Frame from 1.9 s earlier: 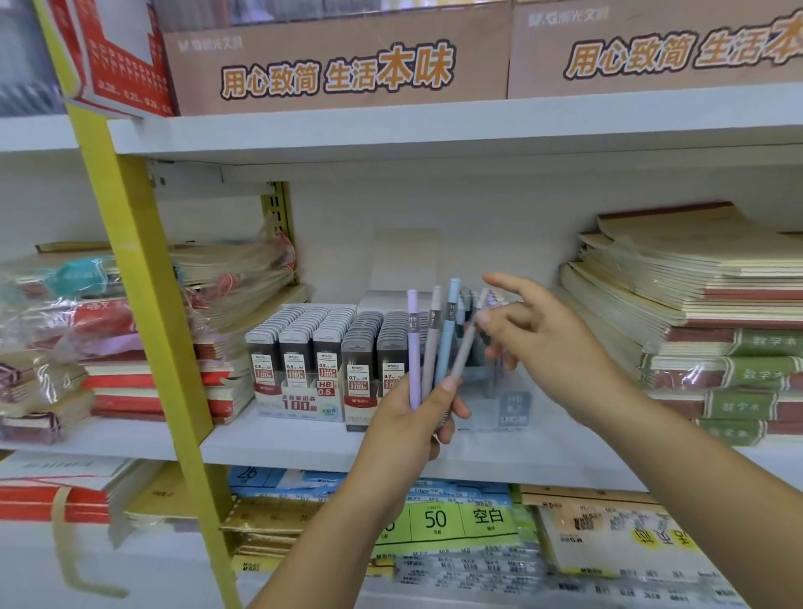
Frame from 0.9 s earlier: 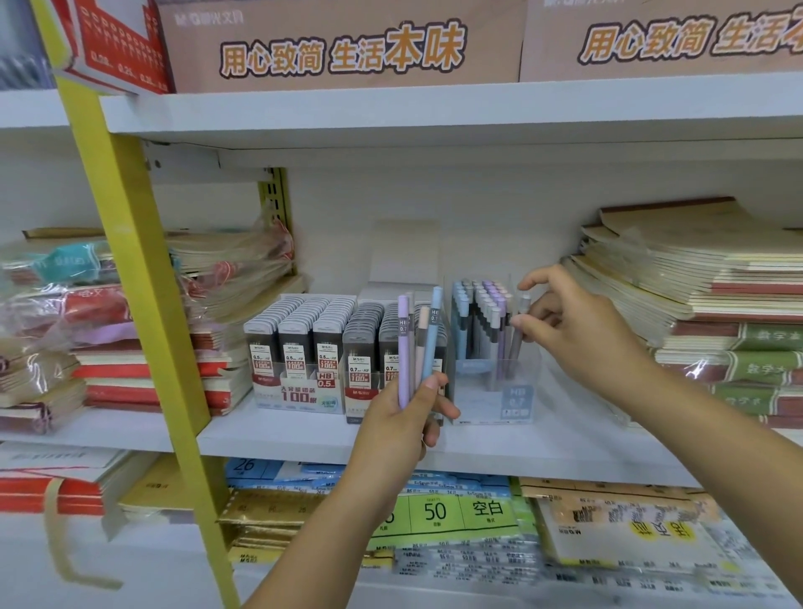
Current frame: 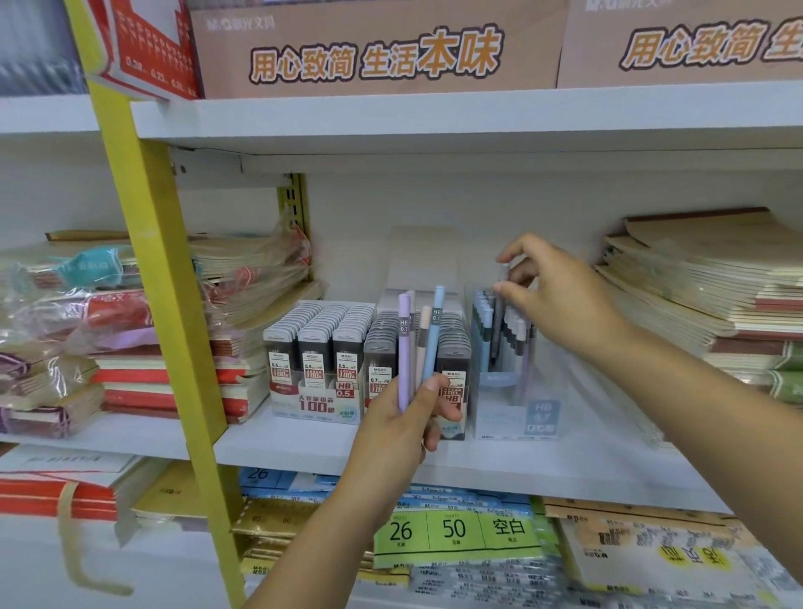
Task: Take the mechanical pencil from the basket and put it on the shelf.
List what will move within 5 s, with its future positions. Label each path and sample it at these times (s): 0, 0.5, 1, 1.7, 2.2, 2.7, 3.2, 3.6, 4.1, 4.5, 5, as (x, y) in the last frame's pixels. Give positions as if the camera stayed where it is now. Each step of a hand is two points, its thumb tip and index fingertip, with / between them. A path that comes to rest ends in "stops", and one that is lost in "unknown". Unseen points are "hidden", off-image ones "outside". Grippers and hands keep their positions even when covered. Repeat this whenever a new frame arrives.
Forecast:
gray mechanical pencil: (498, 316) (494, 331) (496, 336) hidden hidden hidden hidden hidden hidden hidden hidden
light blue mechanical pencil: (433, 340) (423, 342) (423, 339) (587, 293) (499, 332) (483, 349) hidden hidden hidden hidden hidden
pale pink mechanical pencil: (420, 354) (412, 356) (411, 352) (441, 360) (438, 366) (430, 369) (465, 370) (581, 299) (541, 345) (541, 348) (535, 364)
purple mechanical pencil: (404, 352) (395, 352) (393, 349) (424, 353) (421, 360) (412, 365) (442, 363) (452, 372) (446, 374) stops
left hand: (429, 375)/(446, 380) (421, 374)/(439, 378) (419, 373)/(435, 372) (451, 380)/(470, 383) (443, 387)/(463, 396) (435, 391)/(456, 398) (469, 397)/(491, 397) (466, 403)/(476, 415) (461, 397)/(477, 415) (454, 394)/(474, 416) (460, 392)/(488, 411)
right hand: (492, 285)/(498, 266) (483, 291)/(496, 286) (495, 285)/(501, 306) (623, 245)/(638, 225) (504, 307)/(511, 292) (474, 330)/(483, 310) (468, 341)/(462, 326) (609, 249)/(610, 243) (538, 319)/(542, 313) (532, 323)/(546, 308) (531, 329)/(525, 320)

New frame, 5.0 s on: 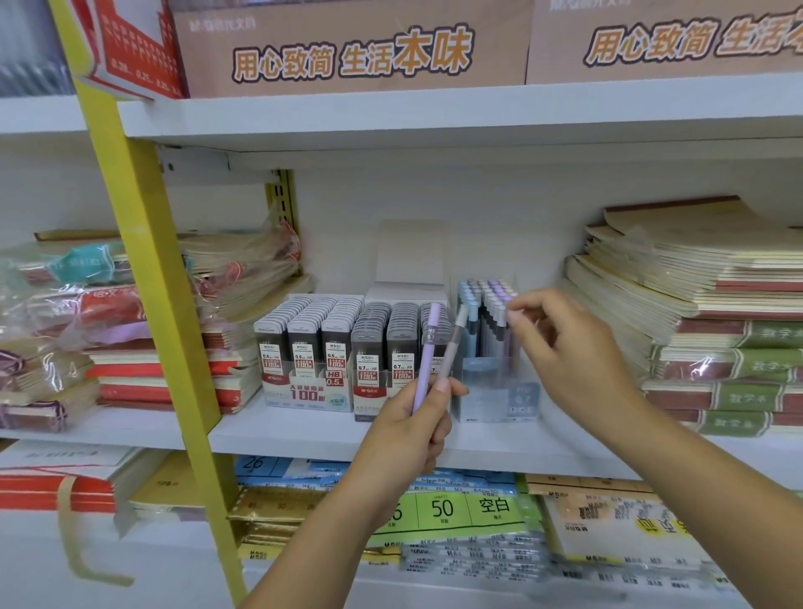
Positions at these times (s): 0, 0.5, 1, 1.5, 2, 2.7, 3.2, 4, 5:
gray mechanical pencil: (449, 354) (520, 281) (481, 322) (476, 324) hidden hidden hidden hidden hidden
purple mechanical pencil: (427, 358) (424, 355) (409, 358) (401, 358) (416, 351) (533, 326) (514, 344) hidden hidden
left hand: (442, 376)/(469, 393) (426, 364)/(452, 378) (407, 369)/(433, 380) (399, 370)/(425, 379) (410, 366)/(438, 372) (461, 388)/(461, 342) (454, 393)/(458, 353) outside outside
right hand: (509, 315)/(503, 306) (533, 245)/(532, 226) (481, 295)/(473, 285) (475, 287)/(474, 279) (505, 257)/(486, 253) (532, 301)/(536, 283) (514, 322)/(512, 307) outside outside

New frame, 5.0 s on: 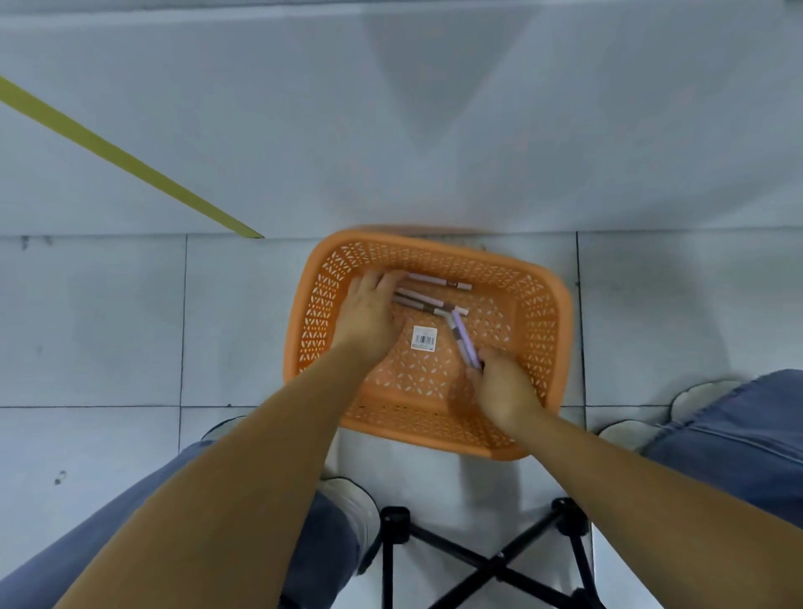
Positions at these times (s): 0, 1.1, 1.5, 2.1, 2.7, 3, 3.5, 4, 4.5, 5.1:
purple mechanical pencil: (465, 340) (516, 327) hidden hidden hidden hidden hidden hidden hidden hidden
gray mechanical pencil: (458, 342) (499, 331) hidden hidden hidden hidden hidden hidden hidden hidden
gray mechanical pencil: (420, 305) (453, 273) hidden hidden hidden hidden hidden hidden hidden hidden
pale pink mechanical pencil: (432, 301) (442, 253) hidden hidden hidden hidden hidden hidden hidden hidden
pale pink mechanical pencil: (438, 281) (448, 150) outside hidden hidden hidden hidden hidden hidden hidden
left hand: (399, 314)/(399, 271) (488, 295)/(487, 305) unknown
right hand: (471, 362)/(472, 368) (477, 317)/(467, 315) unknown

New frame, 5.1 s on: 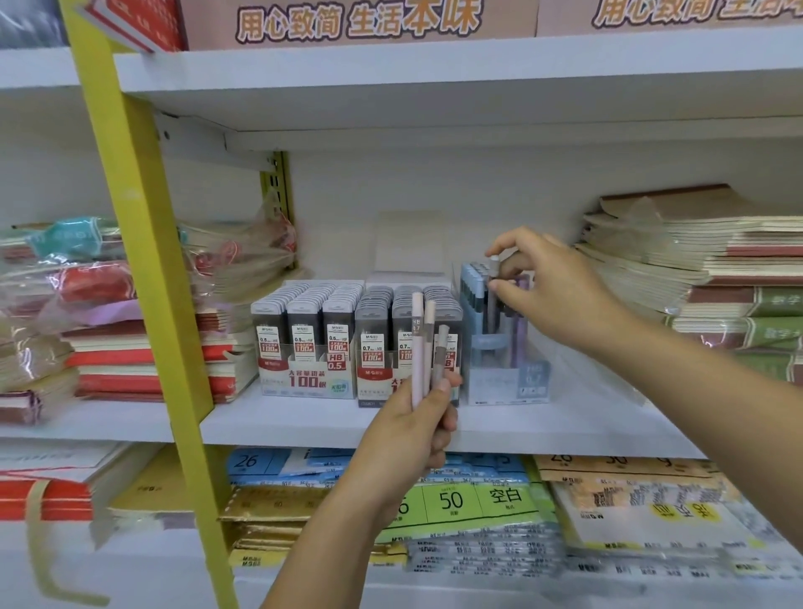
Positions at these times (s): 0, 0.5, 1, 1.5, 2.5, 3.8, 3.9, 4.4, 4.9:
gray mechanical pencil: (438, 367) (432, 371) (440, 371) (535, 267) (492, 320) hidden hidden hidden hidden
pale pink mechanical pencil: (417, 352) (411, 357) (412, 354) (420, 360) (420, 362) (540, 307) (541, 306) (531, 324) hidden
pale pink mechanical pencil: (428, 353) (420, 360) (424, 358) (414, 360) (431, 364) (433, 367) (434, 366) (448, 362) (529, 317)
left hand: (444, 378)/(463, 379) (439, 387)/(459, 383) (446, 385)/(468, 378) (440, 383)/(451, 384) (438, 382)/(460, 383) (433, 379)/(455, 391) (434, 379)/(456, 388) (445, 375)/(466, 380) (472, 374)/(479, 353)
right hand: (490, 282)/(484, 256) (482, 279)/(481, 262) (484, 302)/(472, 285) (555, 225)/(565, 198) (490, 291)/(495, 278) (537, 281)/(540, 258) (538, 278)/(546, 256) (545, 287)/(543, 266) (561, 288)/(569, 279)

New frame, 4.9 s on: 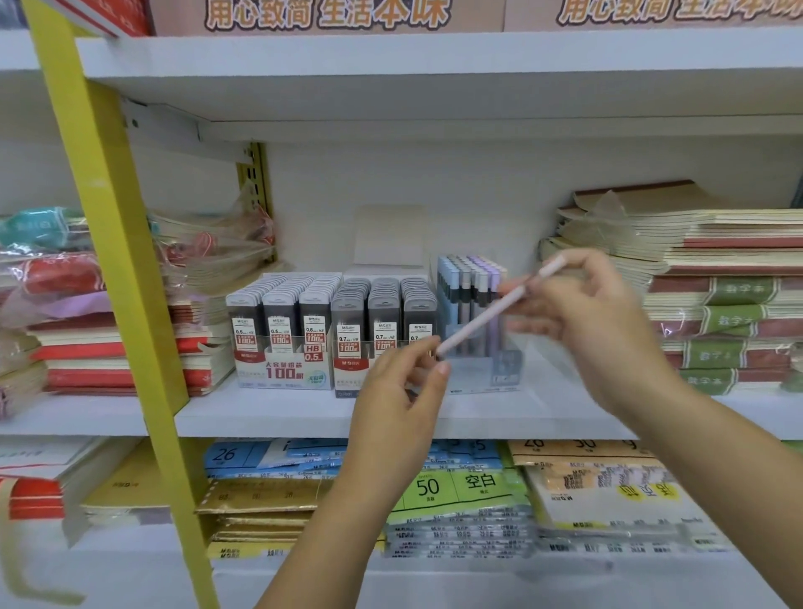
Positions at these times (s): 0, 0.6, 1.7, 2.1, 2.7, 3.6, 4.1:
pale pink mechanical pencil: (499, 306) (517, 306) hidden hidden (505, 302) stops
left hand: (445, 362)/(452, 342) (439, 386)/(426, 330) (409, 320)/(399, 268) (415, 320)/(414, 278) (332, 316)/(324, 269) (312, 298)/(316, 266) (334, 314)/(337, 278)
right hand: (529, 278)/(536, 269) (515, 286)/(524, 268) (471, 281)/(473, 228) (461, 294)/(451, 255) (363, 312)/(361, 263) (360, 291)/(350, 262) (399, 315)/(392, 280)

